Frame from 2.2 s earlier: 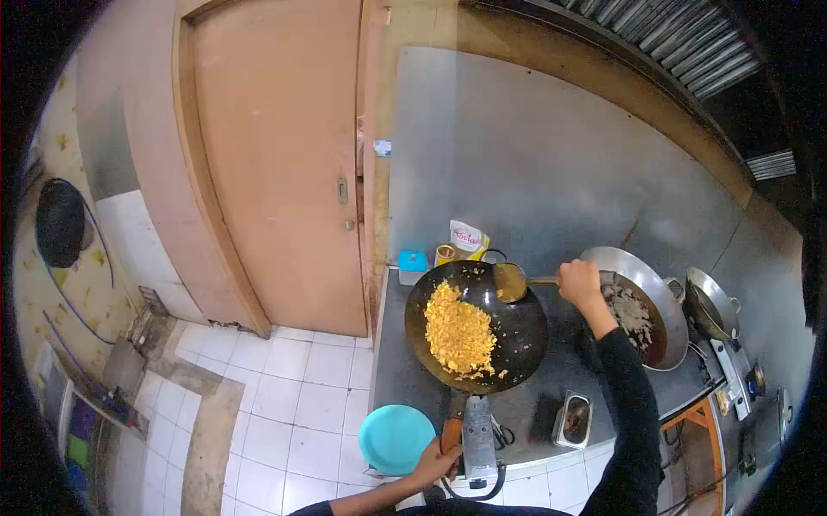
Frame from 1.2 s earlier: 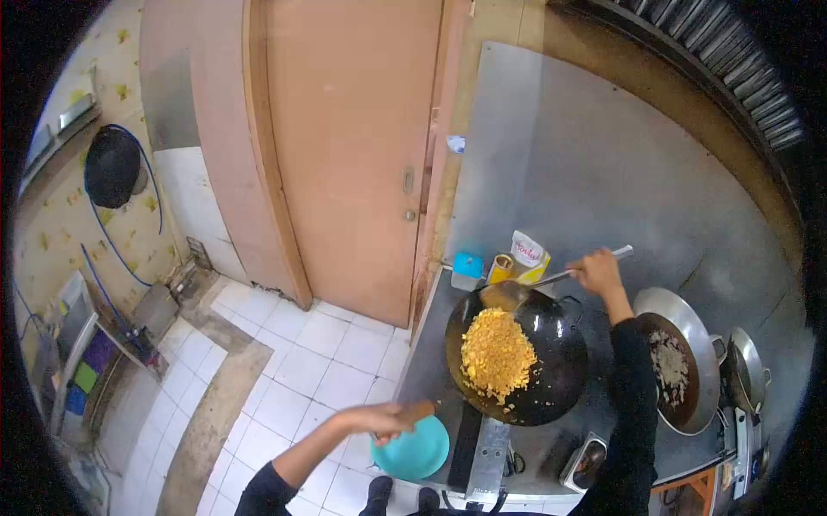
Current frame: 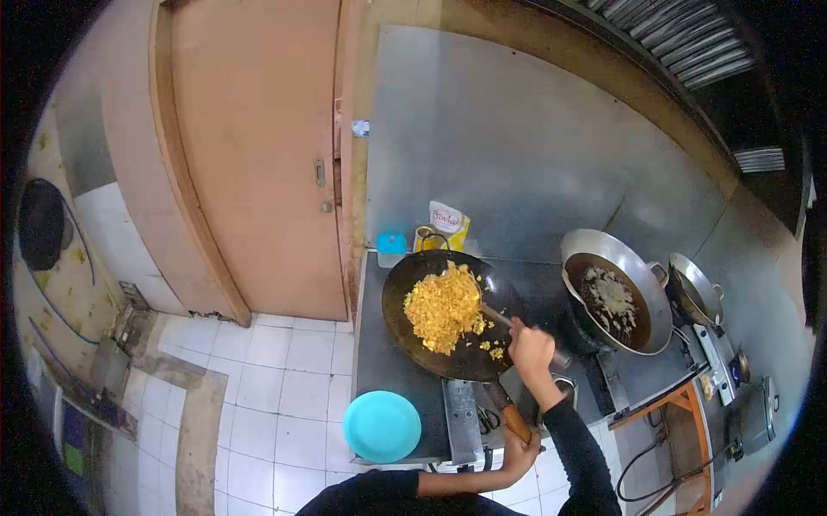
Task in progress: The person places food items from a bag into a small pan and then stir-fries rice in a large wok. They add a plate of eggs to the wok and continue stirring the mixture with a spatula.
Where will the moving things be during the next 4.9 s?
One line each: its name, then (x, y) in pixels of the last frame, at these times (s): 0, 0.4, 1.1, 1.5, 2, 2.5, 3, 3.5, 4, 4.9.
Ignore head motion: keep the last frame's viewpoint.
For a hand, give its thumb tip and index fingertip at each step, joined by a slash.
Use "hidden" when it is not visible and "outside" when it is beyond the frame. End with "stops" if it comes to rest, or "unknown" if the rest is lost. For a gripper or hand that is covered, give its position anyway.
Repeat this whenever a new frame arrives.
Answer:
long metal spatula: (501, 320) (484, 333) (497, 350) (483, 330) (497, 322) (483, 335) (490, 324) (527, 354) (506, 305) (506, 308)
left hand: (537, 436)/(520, 431) (516, 432)/(500, 426) (478, 433)/(473, 442) (462, 436)/(454, 442) (491, 428)/(486, 435) (494, 428)/(488, 437) (493, 436)/(487, 446) (453, 432)/(445, 439) (480, 436)/(476, 444) (475, 436)/(471, 445)
right hand: (512, 337)/(515, 331) (502, 347)/(507, 345) (498, 345)/(506, 347) (495, 341)/(506, 339) (512, 342)/(512, 333) (495, 339)/(501, 341) (497, 334)/(501, 328) (537, 357)/(548, 355) (522, 322)/(523, 312) (526, 322)/(527, 311)

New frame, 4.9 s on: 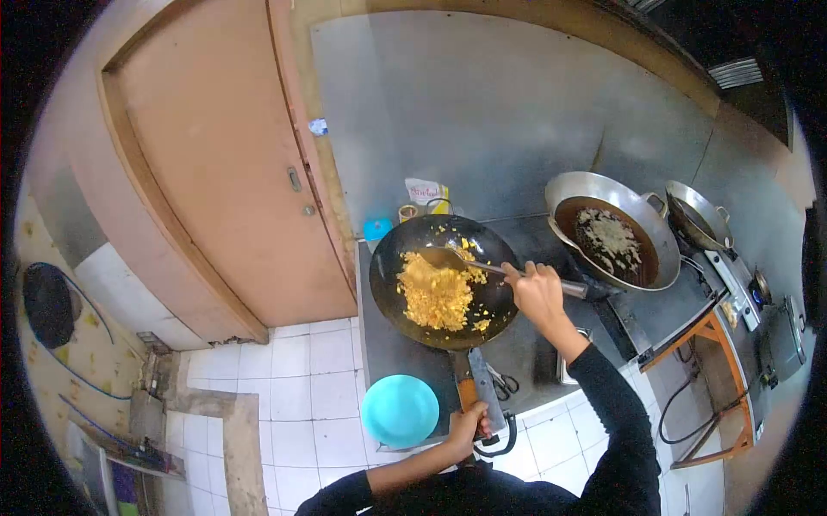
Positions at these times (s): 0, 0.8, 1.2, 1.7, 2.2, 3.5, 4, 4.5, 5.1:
long metal spatula: (488, 268) (491, 263) (521, 300) (485, 269) (507, 317) (516, 272) (508, 329) (514, 346) (514, 346)
left hand: (486, 406)/(484, 415) (514, 397)/(512, 407) (508, 394)/(507, 403) (492, 406)/(491, 415) (506, 394)/(504, 401) (498, 397)/(497, 404) (495, 395)/(494, 404) (488, 399)/(495, 410) (585, 494)/(591, 490)
right hand: (512, 278)/(511, 267) (507, 274)/(512, 271) (536, 296)/(548, 288) (500, 275)/(508, 275) (526, 309)/(541, 305) (551, 294)/(547, 279) (511, 355)/(513, 334) (577, 373)/(583, 350) (655, 344)/(663, 341)

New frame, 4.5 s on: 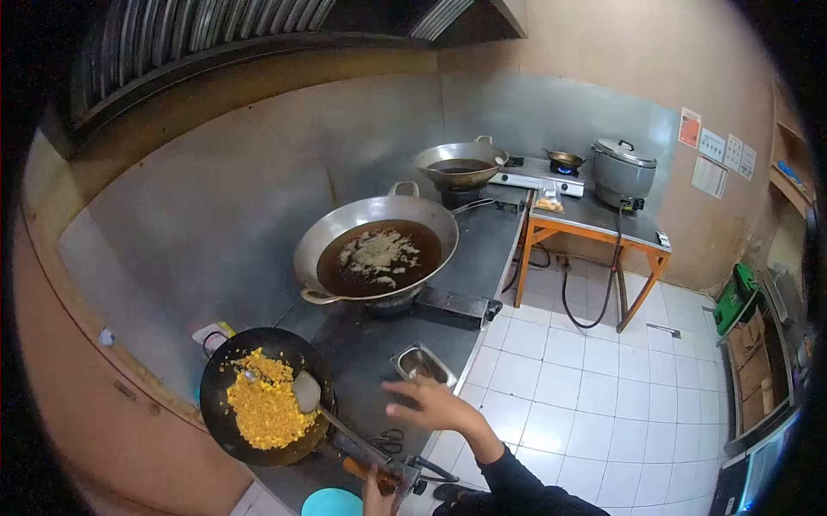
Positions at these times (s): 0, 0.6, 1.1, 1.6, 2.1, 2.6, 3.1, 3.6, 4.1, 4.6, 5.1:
black wok with wooden handle: (267, 396) (267, 394) (267, 394) (267, 394) (267, 394) (267, 394) (260, 404) (258, 413) (258, 414) (262, 416) (261, 405)
long metal spatula: (339, 424) (339, 424) (339, 424) (339, 424) (339, 424) (339, 424) (293, 382) (254, 370) (241, 353) (221, 392) (275, 367)
left hand: (370, 469)/(387, 471) (510, 481)/(512, 475) (559, 456)/(572, 460) (574, 438)/(577, 424) (552, 453)/(558, 454) (356, 483)/(359, 484) (367, 452)/(373, 462) (337, 482)/(348, 497) (327, 490)/(340, 501) outside (355, 485)/(359, 486)
right hand: (390, 414)/(387, 388) (463, 318)/(472, 306) (545, 311)/(553, 305) (591, 267)/(587, 266) (581, 230)/(576, 233) (351, 434)/(359, 415) (308, 379)/(308, 370) (286, 348)/(263, 347) (258, 331)/(249, 332) (216, 350)/(210, 362) (295, 339)/(294, 336)

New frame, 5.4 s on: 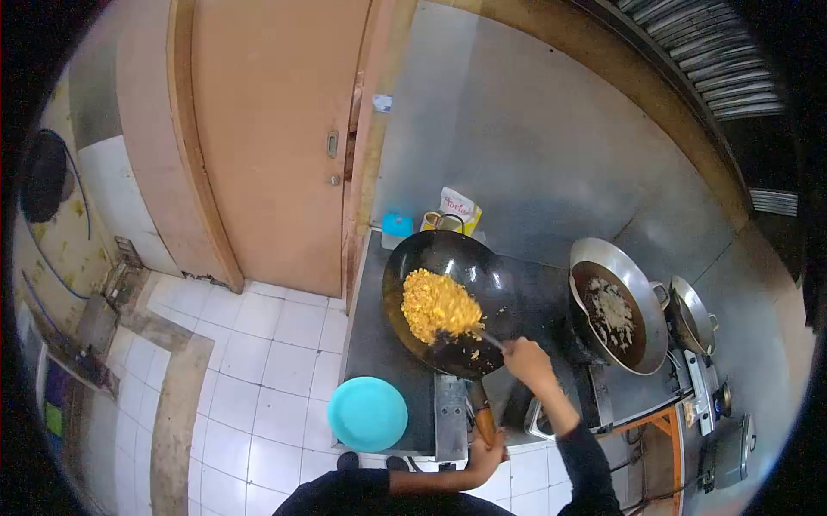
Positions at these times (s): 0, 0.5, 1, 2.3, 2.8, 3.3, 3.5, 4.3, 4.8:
long metal spatula: (492, 341) (513, 313) (498, 310) (489, 329) (519, 328) (495, 318) (496, 311) (486, 326) (499, 322)
left hand: (501, 432)/(491, 430) (484, 436)/(477, 435) (490, 437)/(479, 436) (475, 441)/(467, 439) (479, 431)/(469, 427) (502, 437)/(488, 434) (500, 434)/(487, 431) (473, 436)/(465, 434) (486, 442)/(475, 438)
right hand: (510, 355)/(511, 349) (536, 343)/(534, 327) (511, 334)/(512, 323) (505, 343)/(511, 339) (542, 347)/(547, 342) (508, 336)/(512, 326) (522, 332)/(521, 319) (501, 338)/(509, 339) (511, 338)/(513, 326)

